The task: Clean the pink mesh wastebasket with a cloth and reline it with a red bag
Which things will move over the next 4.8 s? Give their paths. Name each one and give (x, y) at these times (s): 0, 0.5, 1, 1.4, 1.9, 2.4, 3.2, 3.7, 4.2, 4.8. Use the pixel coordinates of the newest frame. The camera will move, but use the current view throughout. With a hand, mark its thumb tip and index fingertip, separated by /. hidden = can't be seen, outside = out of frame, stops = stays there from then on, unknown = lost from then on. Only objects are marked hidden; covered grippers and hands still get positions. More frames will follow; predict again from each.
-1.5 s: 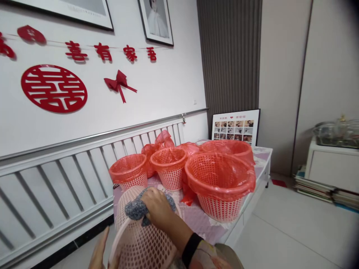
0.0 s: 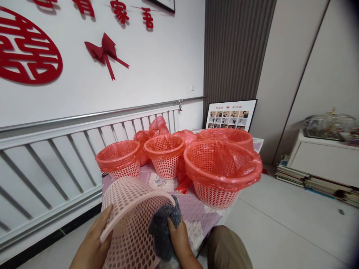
pale pink mesh wastebasket: (134, 224) (134, 226) (135, 227) (133, 228) (129, 232) (138, 219) (137, 221) (132, 226) (139, 222) (134, 226)
gray-blue cloth: (164, 227) (162, 196) (153, 195) (146, 195) (160, 239) (160, 188) (159, 194) (163, 236) (152, 193) (158, 201)
right hand: (170, 216)/(167, 208) (168, 190)/(165, 182) unknown

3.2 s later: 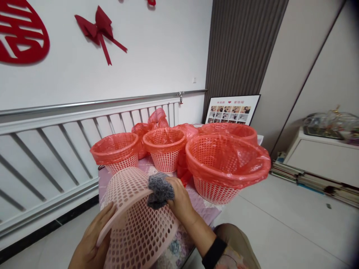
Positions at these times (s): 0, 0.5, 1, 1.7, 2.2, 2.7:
pale pink mesh wastebasket: (136, 218) (131, 223) (138, 218) (132, 224) (127, 226) (139, 224)
gray-blue cloth: (160, 191) (163, 231) (153, 190) (159, 198) (163, 234) (167, 199)
left hand: (109, 226)/(115, 209) (99, 234)/(103, 215) (103, 245)/(100, 226) (100, 242)/(104, 217) (93, 243)/(92, 220) (101, 249)/(97, 226)
right hand: (165, 192)/(161, 181) (170, 221)/(169, 214) (159, 195)/(153, 187) (165, 200)/(160, 188) (169, 226)/(168, 217) (173, 200)/(168, 188)

